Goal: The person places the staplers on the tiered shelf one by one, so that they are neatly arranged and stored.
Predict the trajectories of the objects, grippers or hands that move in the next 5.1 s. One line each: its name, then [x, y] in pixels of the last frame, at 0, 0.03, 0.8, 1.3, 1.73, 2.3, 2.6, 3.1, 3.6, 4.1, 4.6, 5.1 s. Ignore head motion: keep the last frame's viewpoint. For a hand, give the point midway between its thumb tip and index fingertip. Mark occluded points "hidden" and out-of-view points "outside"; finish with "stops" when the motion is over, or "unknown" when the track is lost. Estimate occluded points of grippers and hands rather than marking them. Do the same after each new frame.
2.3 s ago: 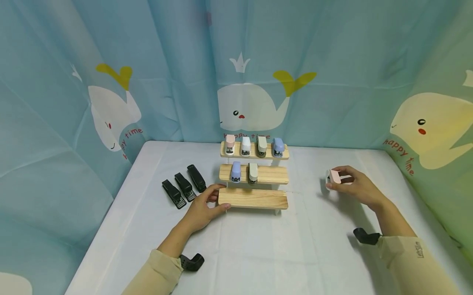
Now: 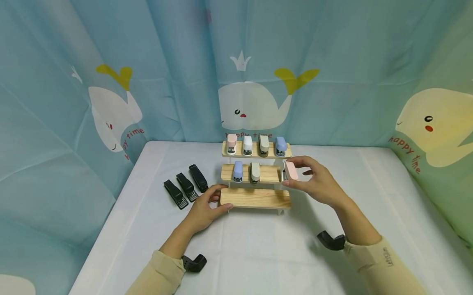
small pink stapler: [290, 172] [289, 172] [278, 172] [276, 172] stops
right hand: [295, 172] [294, 172] [282, 172] [281, 170] [281, 169] [281, 169] [282, 169] [287, 170] [298, 173] [302, 181] [296, 192] [292, 199]

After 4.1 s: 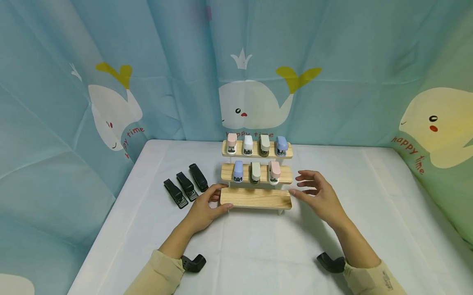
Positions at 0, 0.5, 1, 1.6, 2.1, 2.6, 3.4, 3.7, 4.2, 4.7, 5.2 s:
left hand: [240, 196] [240, 196] [240, 196] [239, 195] [238, 194] [232, 188] [211, 184] [204, 184] [194, 184] [187, 185] [184, 188]
right hand: [303, 181] [297, 192] [293, 199] stops

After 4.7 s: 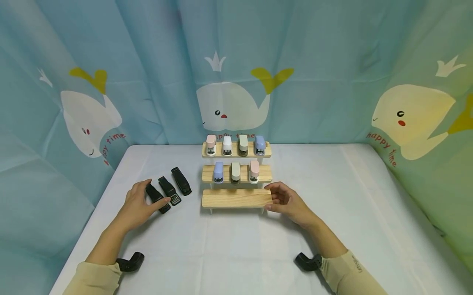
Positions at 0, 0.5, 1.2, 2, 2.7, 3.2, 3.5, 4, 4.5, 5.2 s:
black stapler: [157, 197] [157, 197] [156, 198] [156, 196] [161, 195] [168, 195] [172, 196] [183, 200] [196, 202] [210, 208]
left hand: [168, 189] [166, 192] [165, 193] [163, 189] [167, 187] [173, 187] [178, 189] [190, 193] [203, 196] [219, 202]

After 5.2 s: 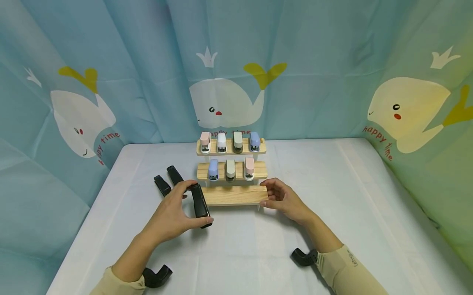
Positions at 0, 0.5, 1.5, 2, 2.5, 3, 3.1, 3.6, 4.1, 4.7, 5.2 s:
black stapler: [200, 206] [211, 208] [228, 207] [232, 205] [233, 204] [233, 204] [232, 204] [234, 203] [240, 200] [246, 198] [249, 198]
left hand: [214, 200] [225, 202] [244, 201] [247, 198] [246, 196] [242, 196] [241, 197] [244, 196] [251, 194] [257, 192] [259, 192]

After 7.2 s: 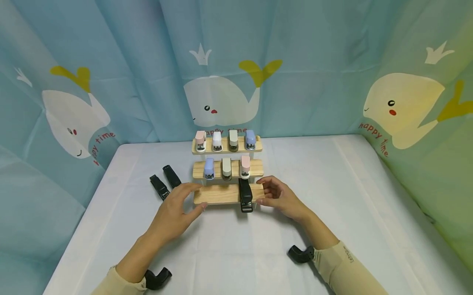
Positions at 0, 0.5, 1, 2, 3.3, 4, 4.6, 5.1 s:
black stapler: [160, 188] [160, 188] [160, 188] [160, 189] [167, 188] [175, 191] [186, 196] [194, 198]
left hand: [213, 196] [185, 183] [167, 179] [168, 183] [174, 182] [184, 184] [197, 189] [206, 192]

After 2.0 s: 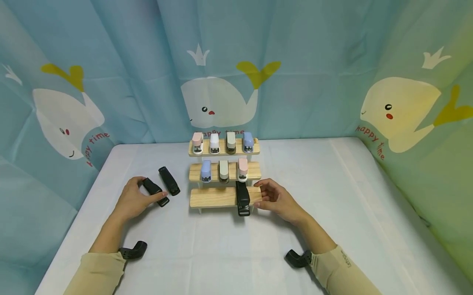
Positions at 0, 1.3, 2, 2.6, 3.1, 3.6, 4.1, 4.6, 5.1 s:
black stapler: [155, 192] [163, 191] [171, 194] [182, 199] [191, 202] [194, 206] [201, 209] [209, 210] [217, 210]
left hand: [163, 185] [170, 185] [180, 187] [193, 192] [203, 195] [208, 199] [216, 202] [224, 205] [231, 202]

